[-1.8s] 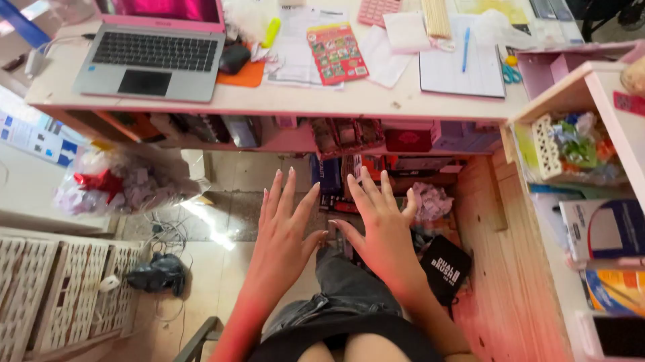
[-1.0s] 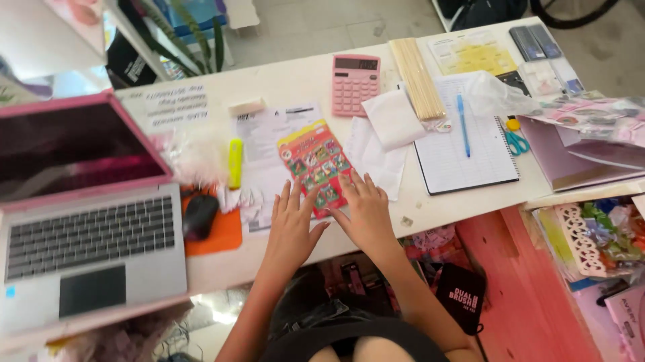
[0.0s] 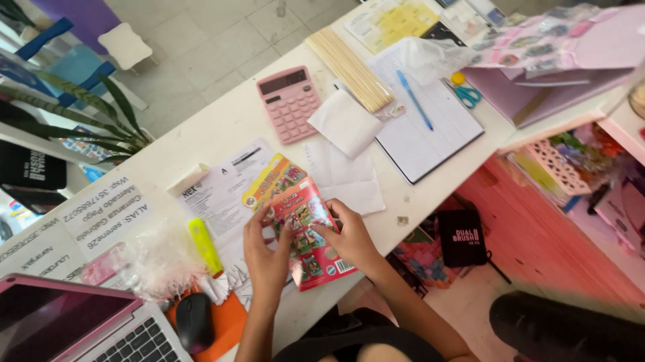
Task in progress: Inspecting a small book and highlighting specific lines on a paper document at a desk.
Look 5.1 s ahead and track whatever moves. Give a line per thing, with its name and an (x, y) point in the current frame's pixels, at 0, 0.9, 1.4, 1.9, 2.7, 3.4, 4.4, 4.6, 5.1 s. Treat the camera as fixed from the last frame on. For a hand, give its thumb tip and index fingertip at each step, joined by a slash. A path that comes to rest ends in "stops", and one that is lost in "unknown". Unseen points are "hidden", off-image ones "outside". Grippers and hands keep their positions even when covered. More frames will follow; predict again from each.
Casimiro bear storybook with red back cover: (310, 235) outside outside outside outside outside outside outside outside
left hand: (288, 225)/(268, 207) outside outside outside outside outside outside outside outside
right hand: (310, 229)/(316, 213) outside outside outside outside outside outside outside outside

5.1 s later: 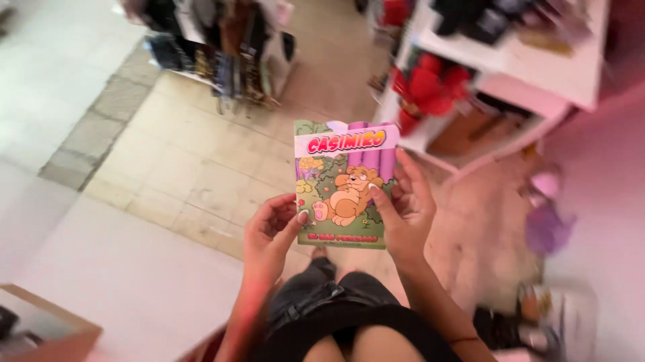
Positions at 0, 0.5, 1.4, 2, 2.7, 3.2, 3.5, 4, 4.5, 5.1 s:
Casimiro bear storybook with red back cover: (344, 185) (266, 39) outside outside outside outside outside outside outside outside
left hand: (311, 215)/(300, 195) (201, 111)/(195, 97) outside outside outside outside outside outside outside outside
right hand: (372, 188)/(403, 153) (265, 54)/(249, 57) outside outside outside outside outside outside outside outside

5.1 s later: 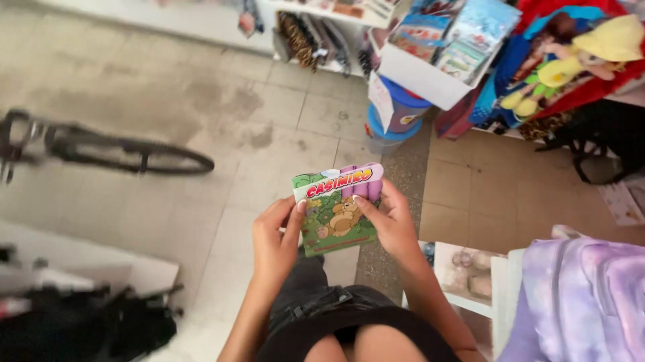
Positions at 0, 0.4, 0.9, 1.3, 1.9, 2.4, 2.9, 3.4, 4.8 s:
Casimiro bear storybook with red back cover: (339, 209) (377, 86) (476, 2) outside (468, 47) (461, 53) (508, 26) outside hidden
left hand: (302, 205)/(308, 198) (343, 98)/(346, 89) (441, 21)/(447, 17) outside (448, 54)/(449, 55) (433, 69)/(429, 73) (513, 30)/(525, 21) (598, 38)/(639, 27) outside
right hand: (352, 199)/(359, 192) (387, 114)/(394, 108) (466, 50)/(476, 40) (500, 42)/(515, 28) (465, 69)/(478, 69) (466, 67)/(473, 56) (503, 47)/(519, 37) (597, 55)/(633, 69) outside

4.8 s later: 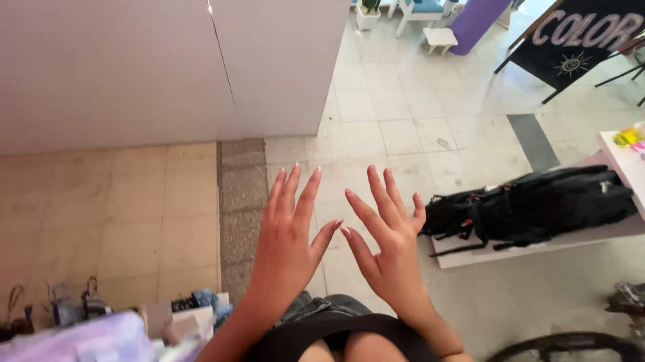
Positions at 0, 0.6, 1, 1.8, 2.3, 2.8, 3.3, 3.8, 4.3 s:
left hand: (339, 221)/(318, 173) (188, 78)/(156, 39) (46, 5)/outside outside outside outside outside outside outside
right hand: (345, 226)/(344, 195) (184, 73)/(181, 39) (35, 1)/outside outside outside outside outside outside outside

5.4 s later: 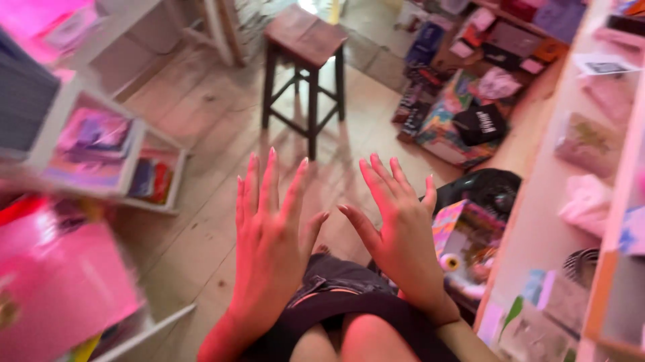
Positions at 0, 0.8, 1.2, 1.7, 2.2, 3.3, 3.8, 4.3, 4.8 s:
left hand: (325, 212)/(305, 160) outside outside outside outside outside outside outside outside
right hand: (342, 209)/(360, 164) (461, 21)/(471, 8) outside outside outside outside outside outside outside

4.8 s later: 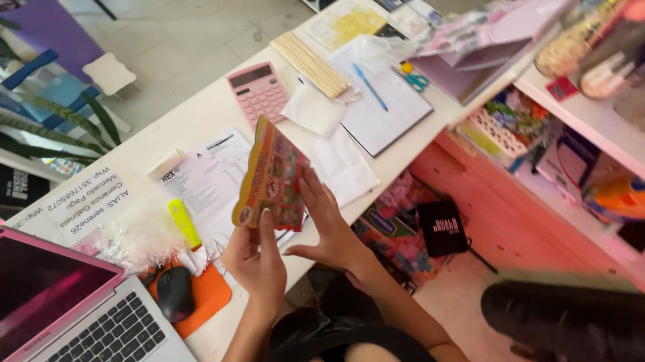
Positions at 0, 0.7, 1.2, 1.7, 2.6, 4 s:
Melena horse storybook with yellow and red back cover: (274, 181) (442, 286) outside outside outside outside
left hand: (262, 216)/(267, 227) (459, 301)/(447, 244) outside outside outside outside
right hand: (283, 254)/(300, 181) (448, 327)/(451, 305) outside outside outside outside

